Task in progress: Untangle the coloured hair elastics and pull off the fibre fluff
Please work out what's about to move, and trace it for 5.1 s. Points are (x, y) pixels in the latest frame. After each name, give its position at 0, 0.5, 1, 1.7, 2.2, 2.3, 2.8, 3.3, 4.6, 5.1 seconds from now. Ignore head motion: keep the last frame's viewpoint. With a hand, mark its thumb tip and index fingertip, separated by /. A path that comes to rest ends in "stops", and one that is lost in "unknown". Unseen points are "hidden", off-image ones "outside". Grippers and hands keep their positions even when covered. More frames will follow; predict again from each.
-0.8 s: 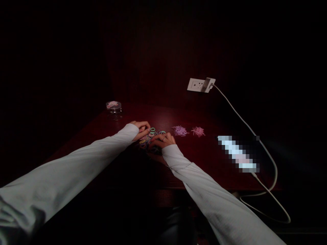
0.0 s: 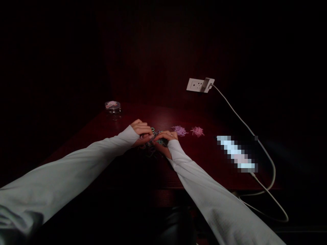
small purple elastic: hidden hidden (154, 139) (181, 127) (182, 126) (182, 127) hidden hidden hidden hidden
left hand: (153, 135)/(149, 139) (152, 134)/(142, 139) (152, 135)/(141, 139) (151, 133)/(140, 138) (151, 133)/(141, 139) (152, 133)/(141, 139) (151, 132)/(143, 139) (152, 134)/(141, 139) (148, 120)/(143, 130) (146, 116)/(143, 126)
right hand: (152, 141)/(153, 141) (147, 153)/(148, 146) (146, 153)/(147, 148) (181, 125)/(181, 128) (185, 125)/(184, 127) (185, 125)/(183, 127) (179, 129)/(182, 121) (171, 129)/(171, 125) (140, 142)/(139, 139) (134, 145)/(136, 146)

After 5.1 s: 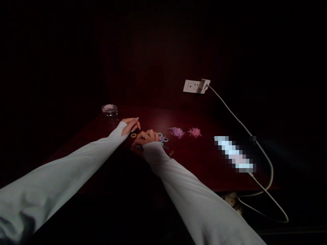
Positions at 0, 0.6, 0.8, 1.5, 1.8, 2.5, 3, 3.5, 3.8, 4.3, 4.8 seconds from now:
small pink elastic: hidden hidden hidden (142, 130) (142, 130) (144, 129) (176, 123) hidden hidden hidden hidden
left hand: (141, 117)/(138, 128) (148, 131)/(139, 138) (148, 127)/(143, 136) (146, 121)/(141, 132) (148, 125)/(141, 132) (147, 124)/(148, 124) (152, 144)/(158, 138) (151, 144)/(158, 145) (149, 136)/(154, 134) (139, 132)/(146, 129) (149, 138)/(152, 132)
right hand: (130, 147)/(131, 148) (143, 132)/(143, 133) (143, 132)/(143, 133) (141, 132)/(143, 126) (140, 132)/(143, 135) (143, 129)/(143, 132) (177, 123)/(175, 128) (178, 125)/(179, 129) (177, 127)/(176, 128) (163, 138)/(162, 134) (153, 142)/(154, 133)

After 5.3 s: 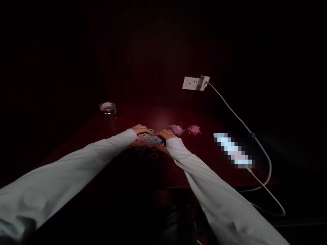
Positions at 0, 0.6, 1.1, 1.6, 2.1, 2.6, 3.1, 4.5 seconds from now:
left hand: (150, 144)/(153, 134) (148, 137)/(149, 134) (146, 131)/(146, 130) (147, 129)/(144, 130) (147, 128)/(144, 131) (148, 130)/(150, 131) (149, 132)/(155, 130) (143, 125)/(148, 127)
right hand: (152, 143)/(152, 135) (153, 136)/(154, 134) (157, 132)/(157, 132) (157, 130)/(157, 131) (159, 130)/(156, 131) (160, 129)/(155, 130) (160, 137)/(153, 130) (166, 128)/(163, 131)

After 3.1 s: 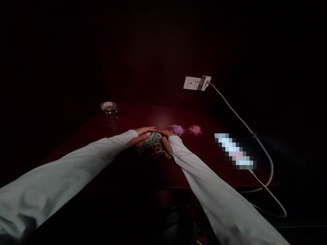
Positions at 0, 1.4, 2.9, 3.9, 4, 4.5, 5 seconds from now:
left hand: (150, 132)/(156, 130) (144, 125)/(149, 127) (148, 128)/(153, 129) (154, 137)/(158, 129) (155, 140)/(159, 131) (151, 132)/(155, 132) (148, 129)/(154, 127)
right hand: (161, 137)/(154, 130) (167, 128)/(164, 131) unknown

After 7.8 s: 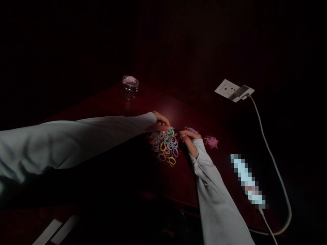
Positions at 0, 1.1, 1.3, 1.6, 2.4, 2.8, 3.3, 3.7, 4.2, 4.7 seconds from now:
left hand: (170, 128)/(168, 131) (172, 123)/(171, 129) (176, 124)/(173, 130) (175, 128)/(175, 132) (170, 124)/(173, 126) (170, 134)/(173, 129) (169, 144)/(164, 132) (168, 137)/(162, 133) (171, 126)/(165, 129) (168, 129)/(165, 129)
right hand: (179, 131)/(173, 137) (178, 131)/(173, 135) (174, 133)/(171, 130) (171, 132)/(168, 129) (200, 129)/(200, 134) (192, 130)/(190, 138) (182, 135)/(185, 145) (182, 135)/(185, 145) (182, 136)/(184, 144) (175, 136)/(171, 129)

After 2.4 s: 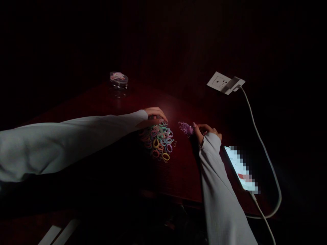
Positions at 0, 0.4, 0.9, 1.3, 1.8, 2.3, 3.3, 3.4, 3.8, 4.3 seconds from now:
left hand: (163, 120)/(166, 122) (163, 130)/(167, 125) (163, 140)/(157, 128) (162, 133)/(155, 130) (163, 122)/(158, 125) (161, 125)/(158, 125) (160, 134)/(157, 129) (160, 134)/(157, 130) (160, 134)/(157, 130) (160, 137)/(162, 126)
right hand: (194, 123)/(194, 128) (185, 125)/(184, 133) (176, 130)/(179, 140) (176, 131)/(179, 140) (176, 131)/(178, 139) (168, 132)/(164, 125) (166, 131)/(166, 133) (164, 131)/(165, 132) (162, 130)/(163, 133) (167, 128)/(167, 130)

